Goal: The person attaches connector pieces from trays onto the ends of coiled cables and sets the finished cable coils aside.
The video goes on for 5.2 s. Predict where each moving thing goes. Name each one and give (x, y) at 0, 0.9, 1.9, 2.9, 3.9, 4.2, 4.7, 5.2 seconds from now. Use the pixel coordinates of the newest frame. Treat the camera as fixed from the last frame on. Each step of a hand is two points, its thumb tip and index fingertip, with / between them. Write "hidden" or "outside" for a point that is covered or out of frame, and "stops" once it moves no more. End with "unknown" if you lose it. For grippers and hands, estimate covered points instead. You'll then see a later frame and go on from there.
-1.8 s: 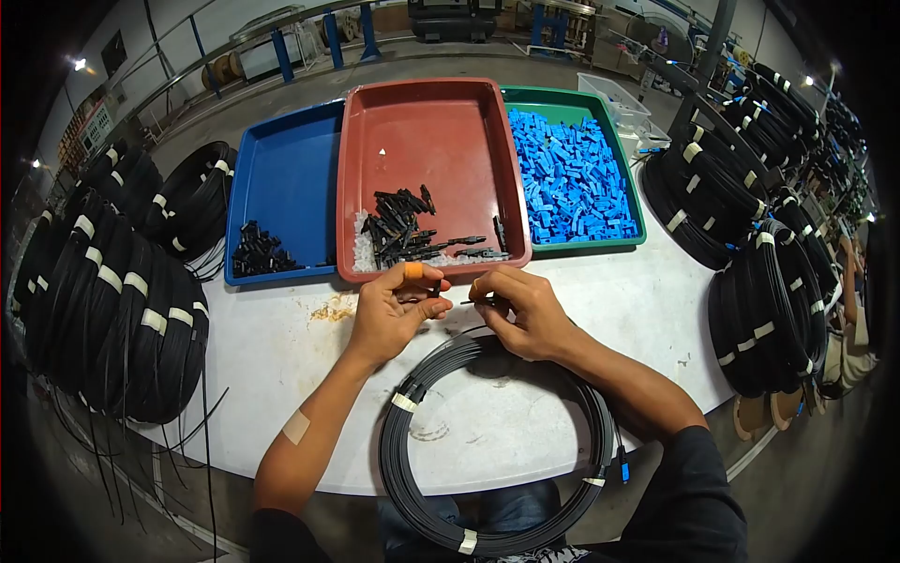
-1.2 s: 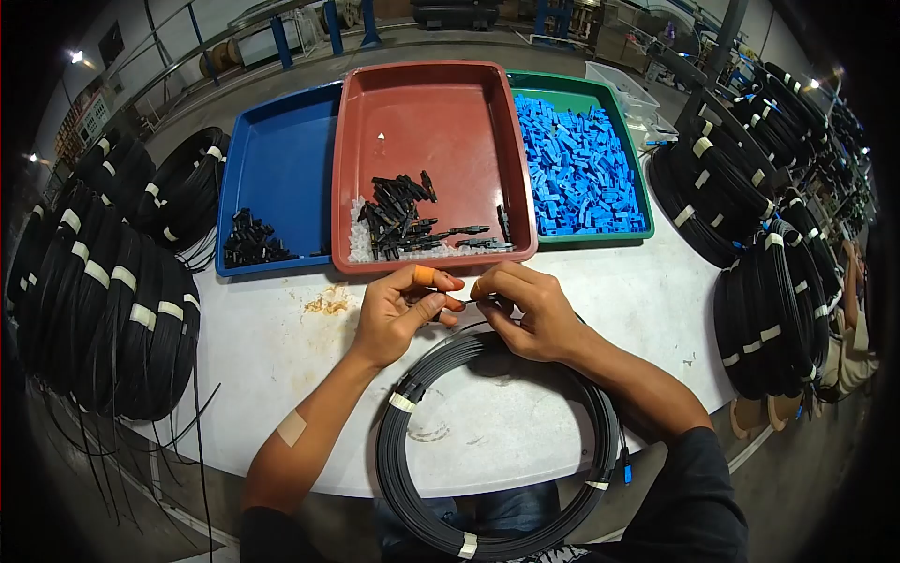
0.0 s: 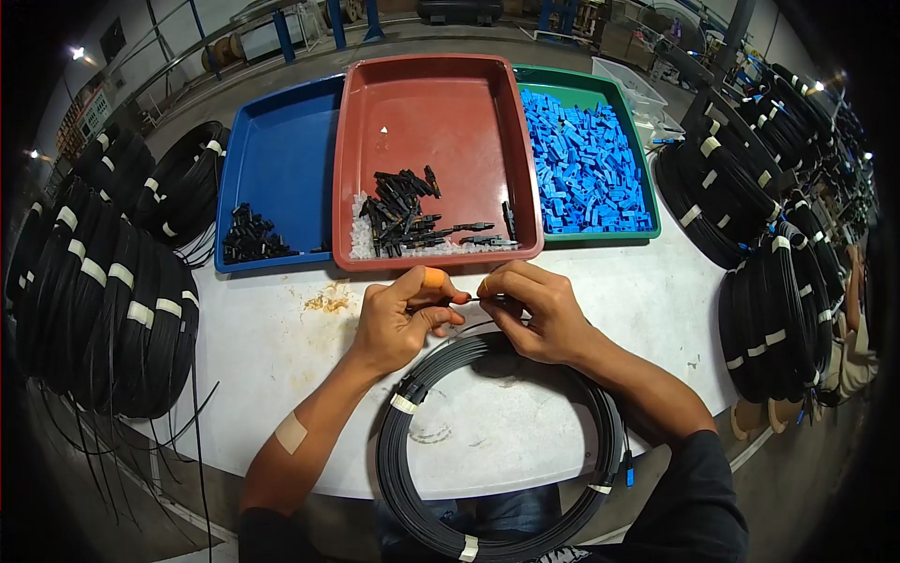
black connector body: (446, 300) (446, 310) (451, 313) (440, 303) (456, 308) stops
left hand: (449, 306)/(448, 288) (456, 315)/(445, 262) (460, 320)/(457, 304) (453, 309)/(444, 293) (459, 317)/(445, 283) (459, 324)/(448, 297) (461, 324)/(459, 299) (461, 324)/(460, 291)
right hand: (495, 307)/(484, 295) (491, 320)/(479, 305) (480, 317)/(481, 308) (496, 306)/(499, 291) (489, 315)/(490, 301) stops

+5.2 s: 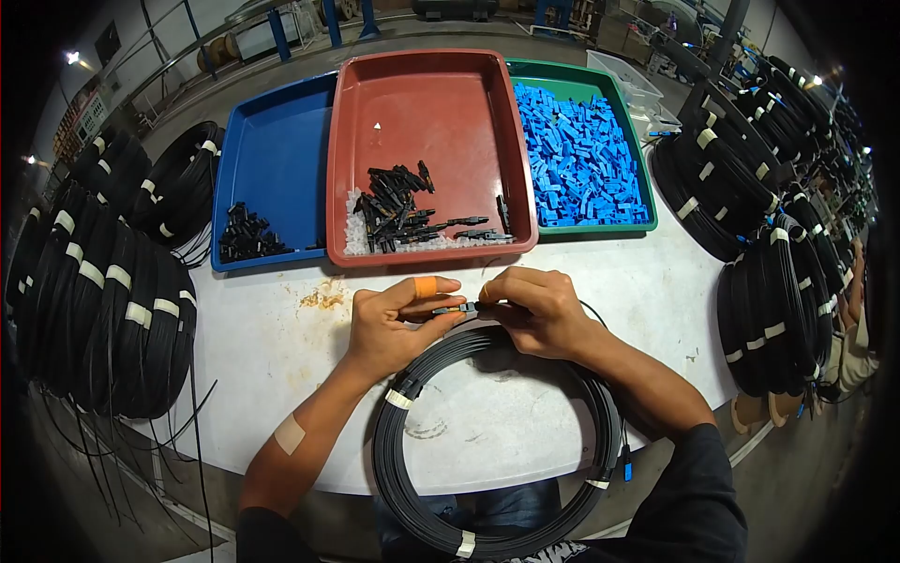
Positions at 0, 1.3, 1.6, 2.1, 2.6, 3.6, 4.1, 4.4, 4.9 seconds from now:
coiled black cable: (495, 442) (498, 441) (499, 442) (503, 422) (496, 414) (499, 449) stops
black connector body: (453, 308) (448, 300) (448, 298) (447, 308) (444, 306) (461, 284) (457, 289) (459, 292) (462, 303)
tiny clear dust cap: hidden hidden hidden hidden hidden (431, 280) (440, 290) (443, 294) (446, 310)
left hand: (455, 319)/(453, 286) (439, 310)/(432, 269) (434, 312)/(425, 258) (448, 240)/(463, 233) (414, 232)/(415, 228) (420, 282)/(421, 269) (441, 300)/(424, 255) (443, 305)/(428, 261) (449, 325)/(435, 268)
right hand: (487, 312)/(486, 296) (500, 313)/(462, 298) (495, 312)/(460, 295) (489, 316)/(465, 297) (487, 314)/(462, 296) (492, 293)/(480, 274) (492, 292)/(475, 280) (501, 299)/(477, 284) (497, 297)/(480, 290)

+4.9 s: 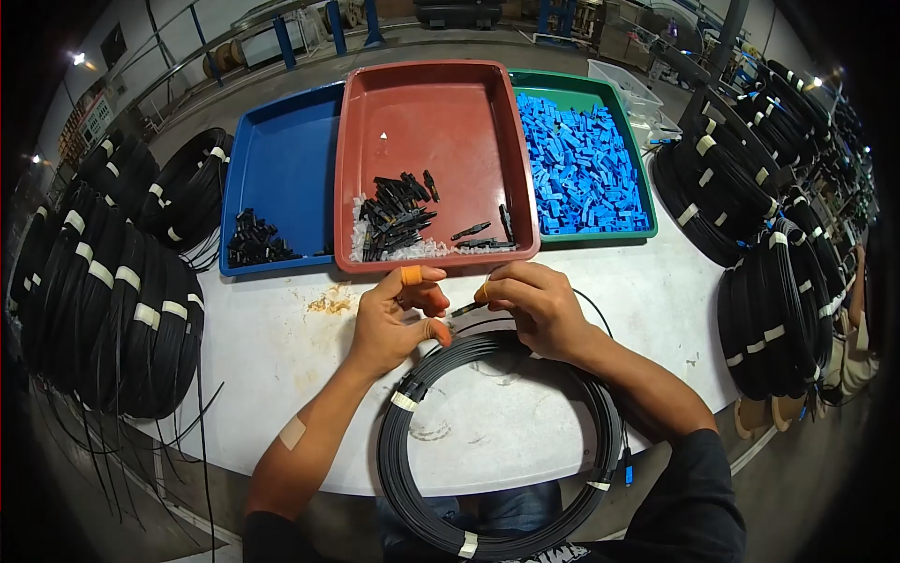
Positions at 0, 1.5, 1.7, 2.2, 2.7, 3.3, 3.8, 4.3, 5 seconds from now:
coiled black cable: (499, 445) (496, 443) (497, 443) (500, 447) (503, 448) (510, 439) (533, 405) (515, 433) (499, 449)
black connector body: (465, 308) (467, 323) (468, 324) (466, 327) (467, 326) (449, 320) (459, 315) (457, 312) (459, 284)
left hand: (453, 329)/(440, 275) (460, 353)/(456, 289) (461, 353)/(458, 292) (453, 351)/(460, 293) (453, 347)/(459, 291) (429, 282)/(426, 259) (610, 219)/(609, 201) (593, 183)/(598, 176) (437, 281)/(439, 265)
right hand: (500, 302)/(484, 296) (496, 313)/(482, 308) (497, 311)/(481, 310) (498, 317)/(481, 313) (492, 318)/(484, 311) (472, 323)/(466, 313) (476, 318)/(477, 314) (474, 318)/(472, 308) (492, 300)/(474, 286)

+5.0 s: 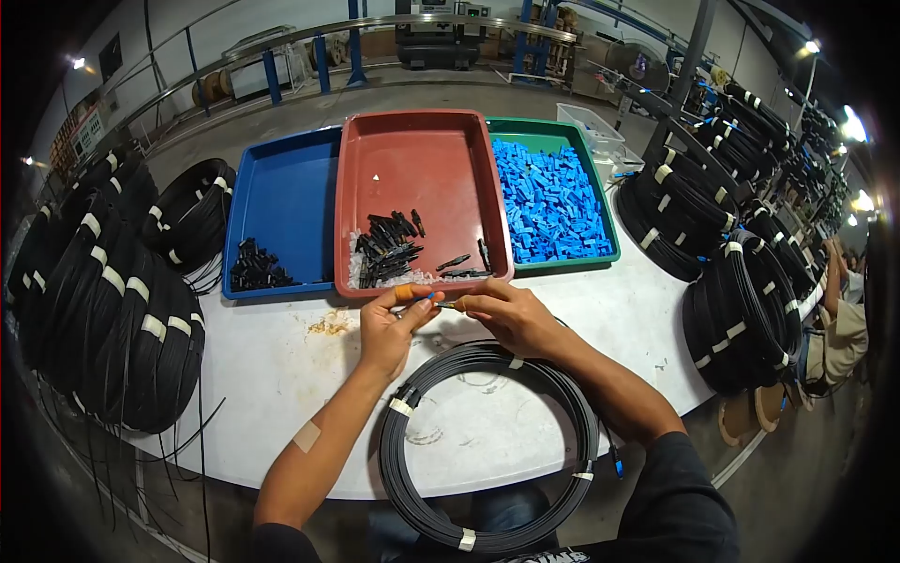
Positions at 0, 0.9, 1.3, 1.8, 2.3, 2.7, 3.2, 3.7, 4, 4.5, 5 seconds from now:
black connector body: (446, 304) (444, 307) (445, 307) (451, 303) (451, 305) (451, 304) (463, 310) (455, 308) (459, 315) (461, 323) (459, 315)
blue connector housing: (432, 297) (429, 302) (433, 298) (414, 290) (424, 297) (427, 299) (448, 312) (438, 310) (442, 320) (446, 328) (444, 318)
left hand: (427, 303)/(428, 289) (439, 314)/(433, 294) (430, 310)/(429, 291) (406, 296)/(412, 273) (422, 305)/(413, 287) (425, 305)/(410, 276) (451, 323)/(439, 292) (444, 319)/(430, 288) (448, 328)/(435, 294) (452, 337)/(445, 300) (452, 327)/(447, 302)
right hand: (474, 317)/(459, 305) (485, 330)/(451, 305) (481, 326)/(455, 305) (474, 317)/(462, 300) (475, 316)/(463, 302) (475, 315)/(465, 302) (478, 314)/(470, 300) (476, 314)/(478, 303) (483, 314)/(478, 306) (488, 318)/(485, 317) (483, 314)/(478, 309)

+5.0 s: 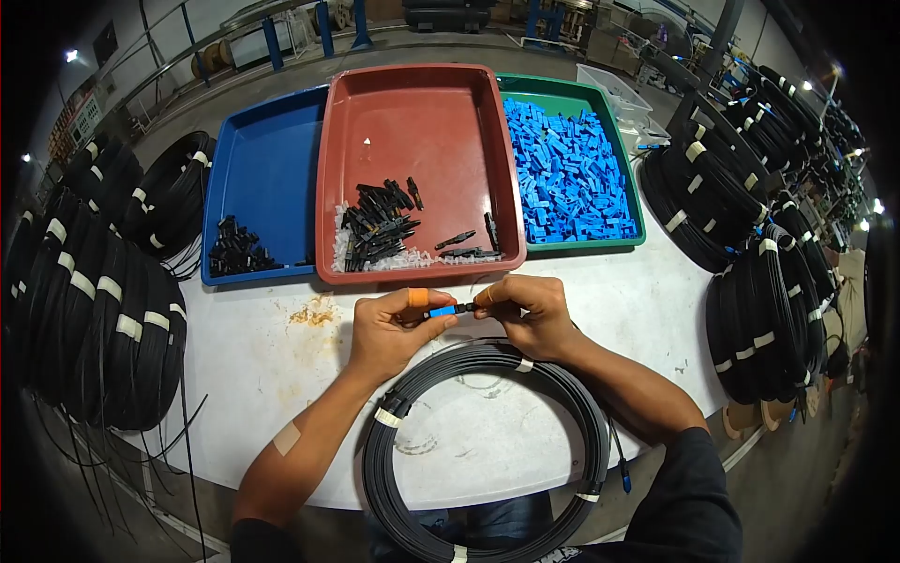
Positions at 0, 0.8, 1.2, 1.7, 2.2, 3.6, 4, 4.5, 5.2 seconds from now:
left hand: (451, 322)/(446, 292) (454, 323)/(453, 308) (452, 325)/(452, 309) (455, 322)/(454, 307) (454, 322)/(455, 307) (451, 322)/(452, 307) (451, 324)/(452, 311) (456, 325)/(458, 313) (451, 319)/(451, 307)

